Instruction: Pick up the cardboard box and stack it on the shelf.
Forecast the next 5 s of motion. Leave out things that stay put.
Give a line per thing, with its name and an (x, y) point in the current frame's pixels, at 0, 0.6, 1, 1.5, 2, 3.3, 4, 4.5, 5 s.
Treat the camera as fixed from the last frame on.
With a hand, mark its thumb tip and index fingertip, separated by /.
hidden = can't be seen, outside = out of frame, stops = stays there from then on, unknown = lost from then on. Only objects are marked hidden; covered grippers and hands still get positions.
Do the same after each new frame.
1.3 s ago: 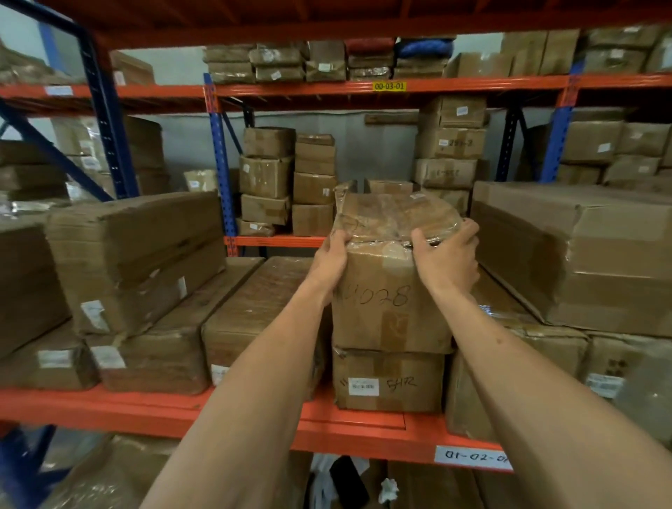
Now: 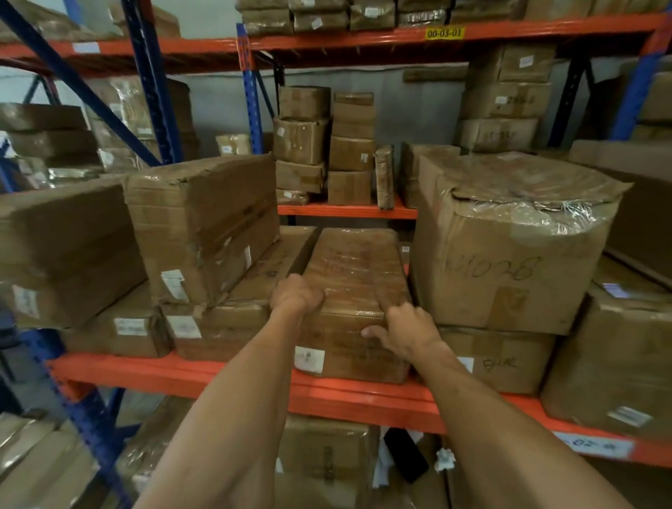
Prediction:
long glossy taped cardboard box: (352, 299) (343, 337) stops
worn cardboard box with torn label: (205, 226) (205, 226) (208, 218) (226, 216) (307, 214) (377, 254) (388, 255) stops
cardboard box with red CABINET print: (236, 310) (236, 310) (236, 310) (236, 310) (236, 310) (236, 310) (218, 287) (210, 294) (182, 271)
left hand: (326, 289)/(306, 293) (280, 269)/(254, 262) (239, 260)/(131, 250) (225, 282)/(151, 224) (259, 270)/(236, 202) (208, 280)/(194, 245) (212, 281)/(207, 279) (206, 284)/(198, 281) (62, 271)/outside
right hand: (361, 326)/(383, 305) (367, 321)/(377, 300) (268, 220)/(250, 150) (226, 200)/(161, 165) (328, 230)/(315, 167) (276, 274)/(286, 232) (226, 326)/(256, 306) (222, 316)/(242, 297) (60, 225)/outside

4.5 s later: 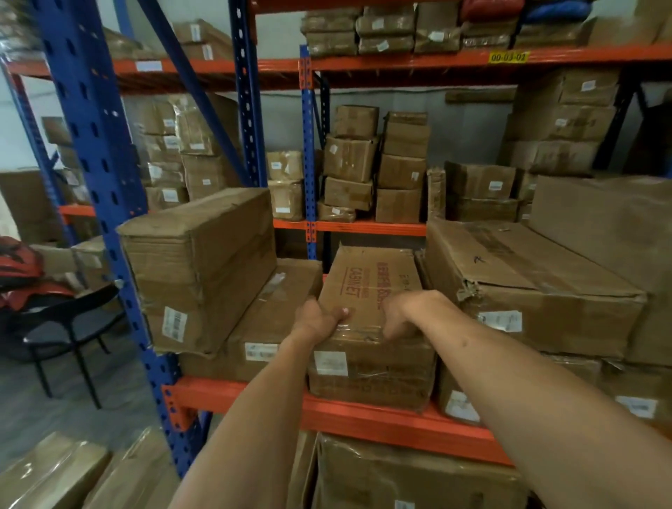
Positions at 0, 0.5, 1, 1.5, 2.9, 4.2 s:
cardboard box with red CABINET print: (373, 320) (354, 296) stops
long cardboard box with barcode sticker: (200, 268) (200, 268) (204, 260) (230, 257) (379, 271) (406, 187)
left hand: (345, 308)/(327, 303) (216, 293)/(124, 302) (210, 323)/(137, 310) (229, 331)/(163, 280) (345, 340)/(356, 270) (375, 245)/(379, 185)
right hand: (385, 345)/(390, 323) (239, 246)/(172, 190) (184, 265)/(128, 248) (201, 257)/(173, 241) (408, 341)/(416, 279) (481, 249)/(476, 172)

